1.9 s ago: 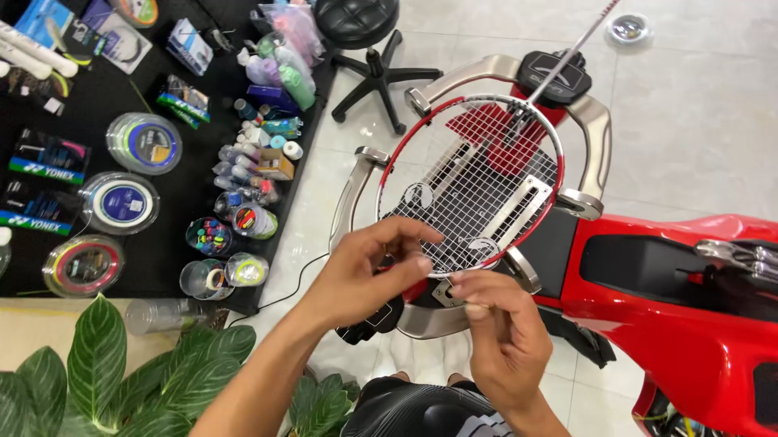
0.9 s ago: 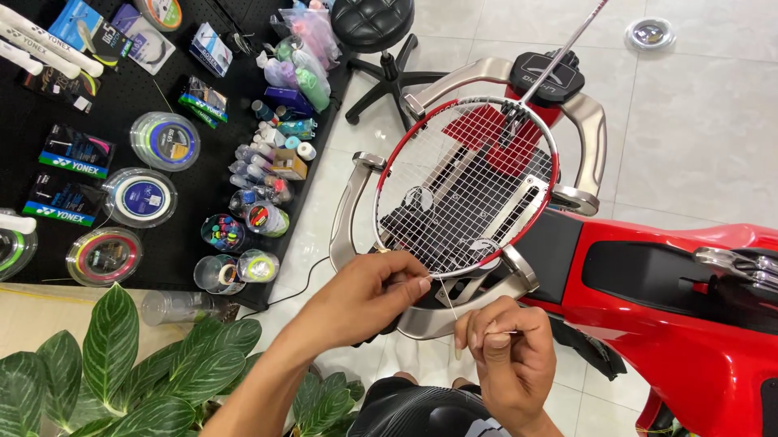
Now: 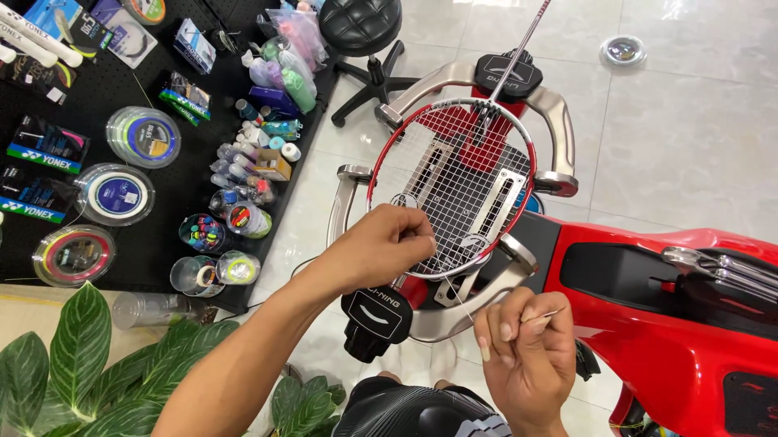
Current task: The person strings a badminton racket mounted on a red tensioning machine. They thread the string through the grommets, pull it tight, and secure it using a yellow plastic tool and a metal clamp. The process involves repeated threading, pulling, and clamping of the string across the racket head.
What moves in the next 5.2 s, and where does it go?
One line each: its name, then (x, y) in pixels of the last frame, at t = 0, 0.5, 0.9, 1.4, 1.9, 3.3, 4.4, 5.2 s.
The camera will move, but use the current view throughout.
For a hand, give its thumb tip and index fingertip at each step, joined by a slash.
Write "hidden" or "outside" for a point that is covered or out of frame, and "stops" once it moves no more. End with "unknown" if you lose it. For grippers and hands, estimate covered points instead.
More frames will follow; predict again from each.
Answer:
red and white badminton racket: (452, 187) (444, 184) (445, 185) (444, 186) (452, 182) (443, 177) (461, 179) (469, 184)
white racket string end: (468, 313) (468, 315) (475, 290) (431, 248) (435, 260) (406, 243) stops
left hand: (428, 250)/(423, 261) (427, 267)/(430, 275) (425, 254)/(425, 263) (421, 252)/(418, 259) (414, 246)/(411, 256) (426, 295)/(416, 255) (438, 299)/(417, 253) (444, 308)/(417, 258)
right hand: (534, 318)/(527, 317) (533, 328)/(531, 332) (569, 273)/(562, 274) (446, 259)/(441, 242) (463, 272)/(463, 266) (423, 230)/(421, 230) (417, 231)/(414, 235) (412, 227)/(413, 240)

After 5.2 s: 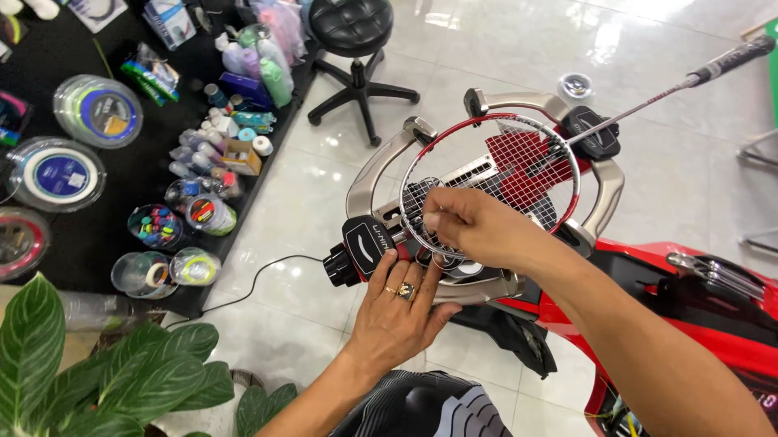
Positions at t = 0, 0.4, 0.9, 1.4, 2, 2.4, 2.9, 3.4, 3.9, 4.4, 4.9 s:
red and white badminton racket: (490, 186) (490, 192) (435, 169) (421, 162) (417, 165) (415, 164) (409, 156) (462, 188) (500, 208) (509, 230) (516, 227)
silver and black racket mounting turntable: (484, 205) (481, 214) (433, 192) (437, 191) (434, 193) (430, 192) (423, 187) (463, 214) (492, 225) (503, 245) (511, 238)
white racket string end: (425, 240) (426, 301) (426, 301) (426, 301) (426, 301) (426, 301) (426, 301) (426, 301) (426, 301) (421, 363) hidden
metal clamp with black handles: hidden hidden hidden hidden hidden hidden (632, 417) outside (475, 379) (463, 375) (452, 354)
yellow plastic-handled tool: hidden hidden (642, 422) (642, 422) (641, 424) hidden hidden hidden hidden hidden (692, 405)
left hand: (459, 303)/(435, 253) (456, 308)/(436, 262) (384, 285)/(383, 236) (356, 260)/(365, 219) (361, 265)/(365, 227) (357, 264)/(363, 225) (356, 256)/(355, 221) (393, 298)/(407, 262) (416, 343)/(434, 307) (446, 292)/(472, 265) (454, 298)/(456, 292)
right hand: (432, 223)/(432, 236) (508, 267)/(512, 225) outside (627, 428)/(625, 422) (617, 429)/(622, 430) (623, 409)/(630, 403) (625, 429)/(631, 432) outside (507, 354)/(451, 353) (445, 350)/(440, 377) (430, 369)/(435, 368)

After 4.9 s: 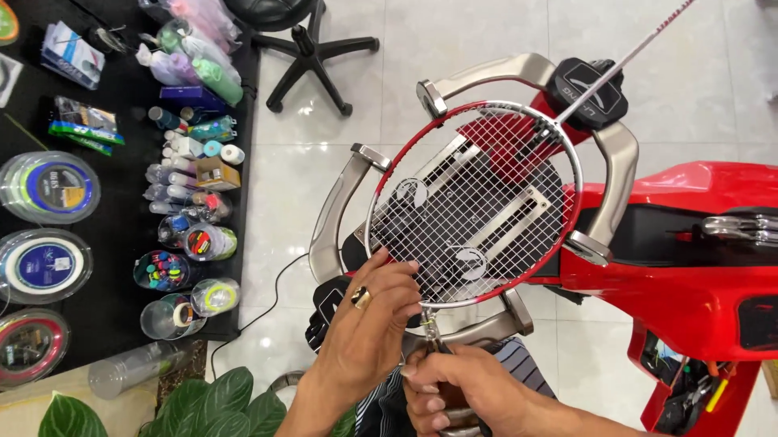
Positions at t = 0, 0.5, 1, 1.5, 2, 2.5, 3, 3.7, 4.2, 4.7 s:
red and white badminton racket: (474, 204) (478, 202) (477, 208) (456, 219) (459, 233) (463, 229) (475, 220) (480, 218) (458, 220) (465, 220)
silver and black racket mounting turntable: (470, 218) (473, 215) (472, 220) (449, 235) (447, 249) (453, 244) (464, 232) (466, 229) (448, 227) (449, 229)
white racket string end: hidden hidden hidden (387, 364) (416, 343) (417, 343) (415, 344) (402, 352) (386, 370) (383, 371)
metal clamp with black handles: (438, 352) (440, 346) (438, 344) (468, 355) (467, 348) (467, 343) (467, 340) (444, 359) (443, 341) (441, 343)
left hand: (419, 303)/(418, 298) (424, 308)/(422, 308) (426, 316)/(420, 314) (358, 329)/(356, 319) (428, 359)/(409, 319) (428, 356)/(413, 316) (439, 372)/(421, 311) (414, 358)/(415, 337) (406, 352)/(408, 322) (407, 352)/(413, 322)
right hand: (416, 373)/(421, 372) (418, 369)/(423, 370) (420, 368)/(425, 372) (457, 331)/(449, 358) (465, 319)/(463, 345) (464, 315)/(463, 345) (475, 308)/(452, 341) (427, 359)/(423, 384) (444, 348)/(438, 374) (439, 356)/(436, 379)

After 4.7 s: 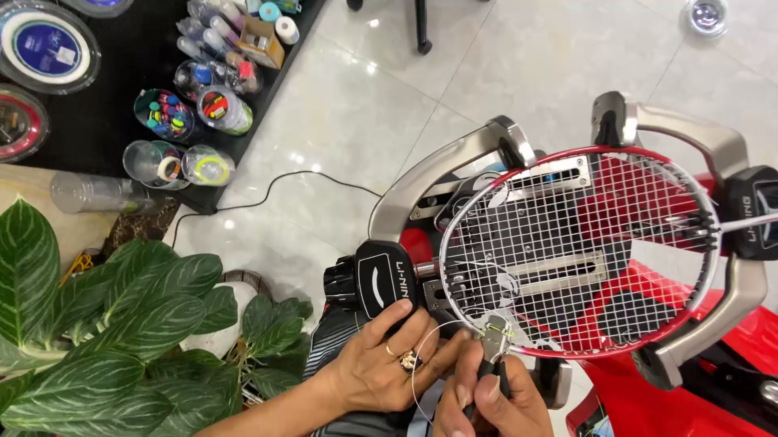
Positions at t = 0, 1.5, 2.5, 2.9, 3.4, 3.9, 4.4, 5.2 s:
red and white badminton racket: (579, 251) (532, 245) (511, 231) (510, 234) (514, 232) (518, 232) (517, 233) (536, 233)
silver and black racket mounting turntable: (553, 250) (507, 260) (483, 245) (483, 245) (487, 244) (488, 244) (487, 245) (515, 251)
white racket string end: (415, 362) (390, 397) (367, 421) (362, 423) (360, 426) (363, 426) (350, 423) (387, 434)
metal clamp with black handles: (490, 364) (499, 400) (454, 357) (450, 356) (452, 354) (457, 354) (458, 362) outside
left hand: (443, 351)/(465, 326) (422, 354)/(447, 320) (427, 372)/(435, 336) (428, 371)/(435, 338) (427, 370)/(438, 338) (431, 372)/(440, 339) (435, 374)/(440, 338) (458, 381)/(451, 317)
right hand: (487, 379)/(468, 395) (459, 402)/(482, 432) (443, 389)/(445, 421) (438, 386)/(441, 417) (445, 385)/(446, 416) (450, 385)/(447, 409) (454, 399)/(458, 423) outside

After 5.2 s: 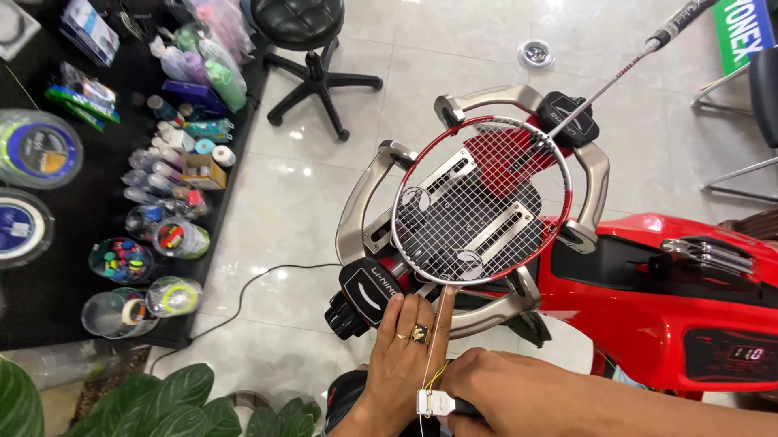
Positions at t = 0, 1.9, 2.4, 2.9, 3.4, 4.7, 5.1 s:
red and white badminton racket: (481, 200) (459, 184) (376, 187) (484, 195) (471, 205) (461, 209) (459, 208)
silver and black racket mounting turntable: (473, 218) (465, 205) (383, 202) (486, 214) (463, 223) (445, 228) (444, 227)
white racket string end: (430, 352) (410, 334) (410, 334) (410, 334) (375, 364) (355, 371) (358, 370)
metal clamp with black handles: (447, 404) hidden (620, 407) hidden hidden hidden hidden
left hand: (470, 340)/(446, 285) (401, 319)/(405, 278) (346, 315)/(347, 284) (433, 318)/(437, 279) (428, 323)/(434, 282) (417, 324)/(424, 281) (416, 325)/(425, 285)

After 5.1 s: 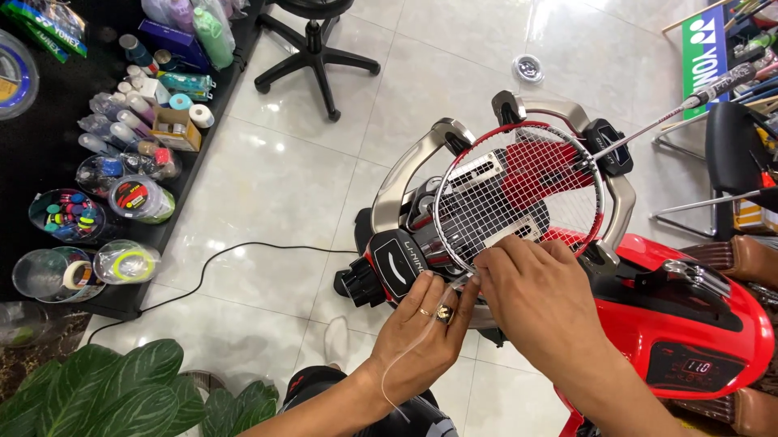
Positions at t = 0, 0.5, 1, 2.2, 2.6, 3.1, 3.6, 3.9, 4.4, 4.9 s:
red and white badminton racket: (518, 200) (525, 202) (477, 176) (512, 187) (503, 193) (482, 195) (486, 193) (487, 194) (489, 194) (494, 194)
silver and black racket mounting turntable: (498, 217) (505, 221) (466, 196) (506, 213) (492, 215) (468, 214) (470, 213) (472, 213) (476, 213) (481, 214)
white racket string end: (402, 353) (386, 360) stops
yellow plastic-handled tool: hidden hidden hidden hidden (529, 347) (490, 332) (484, 324) (485, 338) hidden hidden
left hand: (455, 313)/(472, 274) (460, 313)/(478, 274) (399, 277)/(427, 251) (426, 294)/(454, 266) (444, 309)/(457, 269) (436, 320)/(445, 275) (438, 317)/(447, 274) (438, 315)/(447, 273) (444, 320)/(450, 274) (446, 320)/(453, 276)
right hand: (484, 276)/(485, 265) (524, 276)/(528, 262) (561, 402)/(568, 394) unknown

